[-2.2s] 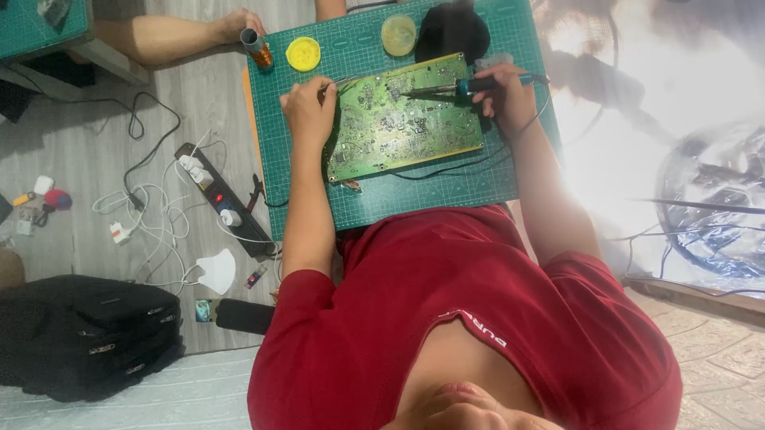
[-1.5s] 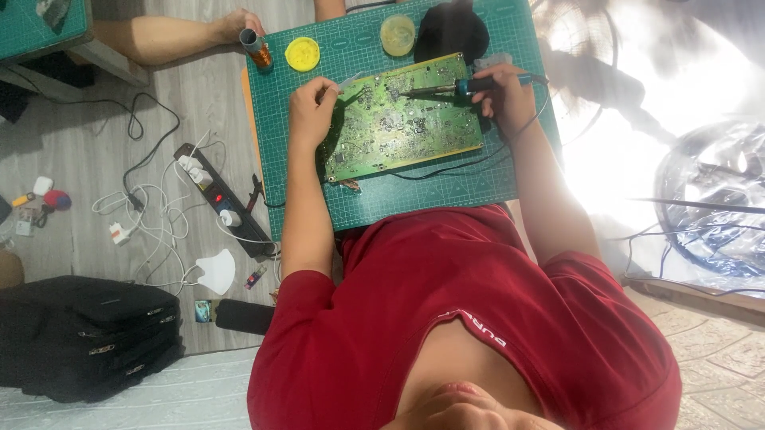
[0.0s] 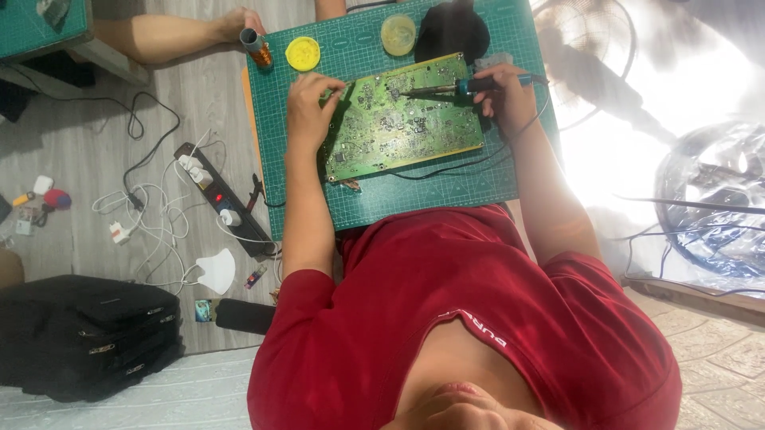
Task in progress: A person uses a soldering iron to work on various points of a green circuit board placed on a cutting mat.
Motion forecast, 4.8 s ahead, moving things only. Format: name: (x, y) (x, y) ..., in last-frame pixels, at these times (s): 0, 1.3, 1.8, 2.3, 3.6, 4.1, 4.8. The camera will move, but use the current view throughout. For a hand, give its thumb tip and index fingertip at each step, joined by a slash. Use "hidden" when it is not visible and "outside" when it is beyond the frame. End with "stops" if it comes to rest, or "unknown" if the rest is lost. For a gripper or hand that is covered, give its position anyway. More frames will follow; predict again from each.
black tweezers: (348, 87) (334, 80) (354, 90) (342, 83) (370, 99) (363, 101) (353, 103)
left hand: (340, 96)/(341, 87) (324, 89)/(322, 82) (342, 90)/(337, 89) (326, 84)/(321, 83) (379, 107)/(383, 98) (391, 94)/(387, 96) (306, 68)/(306, 64)

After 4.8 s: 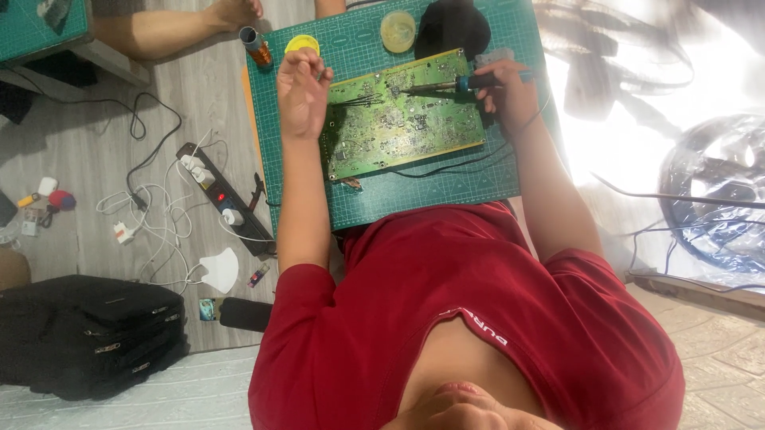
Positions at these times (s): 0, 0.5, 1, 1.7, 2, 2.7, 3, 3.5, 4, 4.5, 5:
left hand: (305, 67)/(304, 63) (197, 130)/(178, 129) (180, 112)/(162, 98) (207, 85)/(223, 64) (311, 82)/(314, 66) (319, 82)/(313, 57) (314, 84)/(309, 54) (202, 96)/(220, 58) (183, 121)/(196, 70) (182, 123)/(196, 63) (250, 92)/(270, 36)

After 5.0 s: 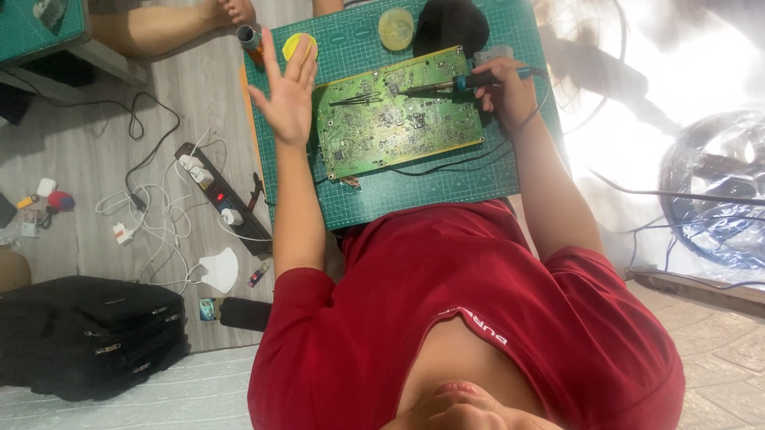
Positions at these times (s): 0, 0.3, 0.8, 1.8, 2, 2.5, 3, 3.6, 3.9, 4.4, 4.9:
left hand: (247, 90)/(267, 33) (260, 69)/(229, 50) (224, 81)/(193, 64) (177, 114)/(183, 58) (170, 122)/(184, 55) (168, 124)/(183, 56) (279, 70)/(274, 84) (346, 101)/(342, 99) (348, 102)/(343, 97) (344, 100)/(342, 96) (342, 100)/(340, 94)

